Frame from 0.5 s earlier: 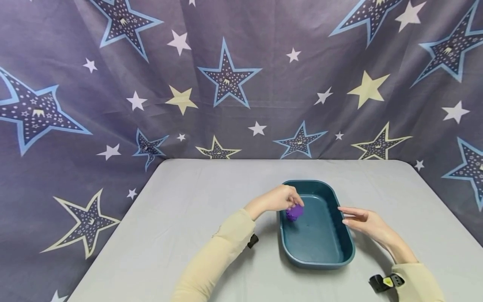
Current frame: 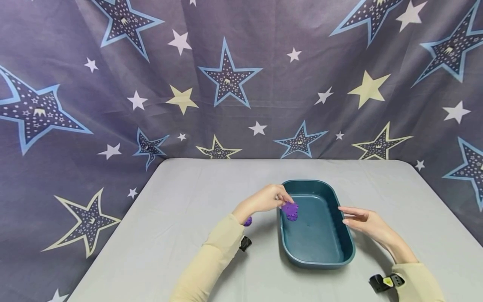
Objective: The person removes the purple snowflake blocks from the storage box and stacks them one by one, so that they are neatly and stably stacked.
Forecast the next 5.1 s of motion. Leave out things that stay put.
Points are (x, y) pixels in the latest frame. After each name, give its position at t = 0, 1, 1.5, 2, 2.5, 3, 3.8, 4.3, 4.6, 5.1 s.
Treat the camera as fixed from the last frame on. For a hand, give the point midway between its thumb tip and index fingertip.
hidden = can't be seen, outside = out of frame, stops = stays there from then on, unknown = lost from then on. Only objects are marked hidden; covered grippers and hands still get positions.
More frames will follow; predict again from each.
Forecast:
purple snowflake block: (288, 208) (261, 210) (250, 214) (247, 216) (246, 218) (246, 218) (247, 219) (247, 219) (247, 219) hidden
left hand: (283, 202) (256, 205) (246, 208) (241, 211) (239, 212) (241, 212) (256, 202) (278, 201) (284, 200) (290, 204)

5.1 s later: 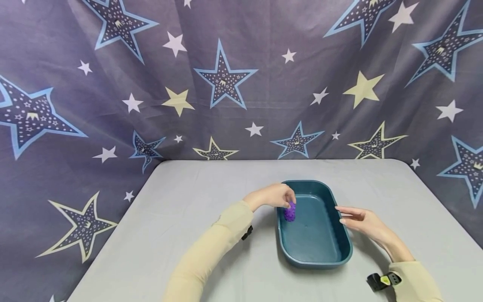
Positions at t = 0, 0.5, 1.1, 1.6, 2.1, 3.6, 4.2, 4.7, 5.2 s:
purple snowflake block: (290, 211) (290, 211) (292, 213) (292, 213) (291, 214) (295, 212) (292, 208) (283, 206) (269, 208)
left hand: (287, 205) (289, 210) (287, 214) (285, 213) (286, 213) (290, 205) (286, 202) (277, 201) (262, 203)

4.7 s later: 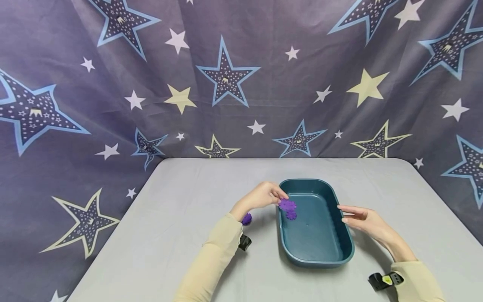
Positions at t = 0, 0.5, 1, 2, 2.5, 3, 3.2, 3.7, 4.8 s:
purple snowflake block: (285, 205) (270, 206) (259, 209) (246, 216) (246, 218) (246, 218) (245, 218) (245, 218) hidden
left hand: (279, 200) (264, 201) (252, 203) (240, 211) (238, 211) (239, 211) (240, 208) (252, 203) (289, 204)

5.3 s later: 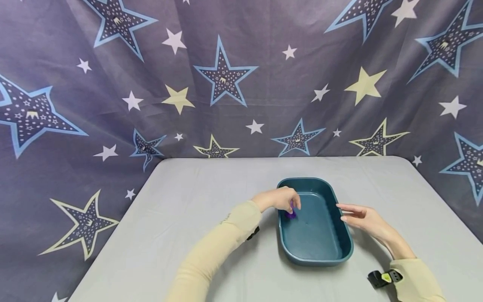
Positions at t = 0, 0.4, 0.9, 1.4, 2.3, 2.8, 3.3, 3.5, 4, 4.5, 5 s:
purple snowflake block: (291, 215) (291, 215) (292, 214) (292, 213) (292, 214) (294, 214) (293, 209) (288, 207) (274, 207) (256, 211) (247, 214)
left hand: (290, 210) (288, 212) (286, 214) (286, 214) (287, 210) (289, 207) (288, 203) (284, 202) (268, 202) (249, 206) (241, 209)

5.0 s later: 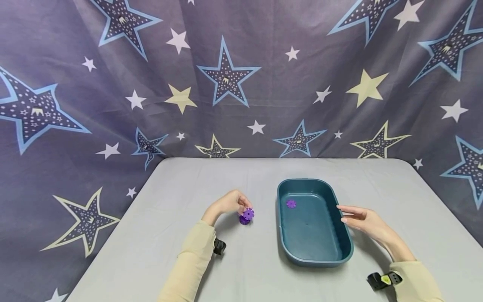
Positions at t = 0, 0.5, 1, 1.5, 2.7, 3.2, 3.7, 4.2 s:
left hand: (242, 209) (239, 210) (239, 210) (239, 210) (262, 201) (277, 198) (287, 198) (291, 202)

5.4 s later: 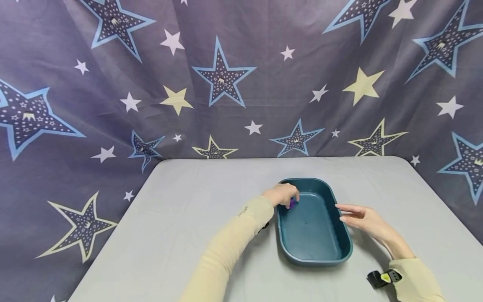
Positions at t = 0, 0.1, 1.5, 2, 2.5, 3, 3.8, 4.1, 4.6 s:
purple snowflake block: (292, 202) (292, 203) (291, 205) (294, 203) (287, 202) (273, 201) (255, 208) (249, 211) (245, 215)
left hand: (289, 203) (288, 204) (287, 201) (289, 199) (283, 197) (266, 197) (249, 204) (245, 207) (238, 210)

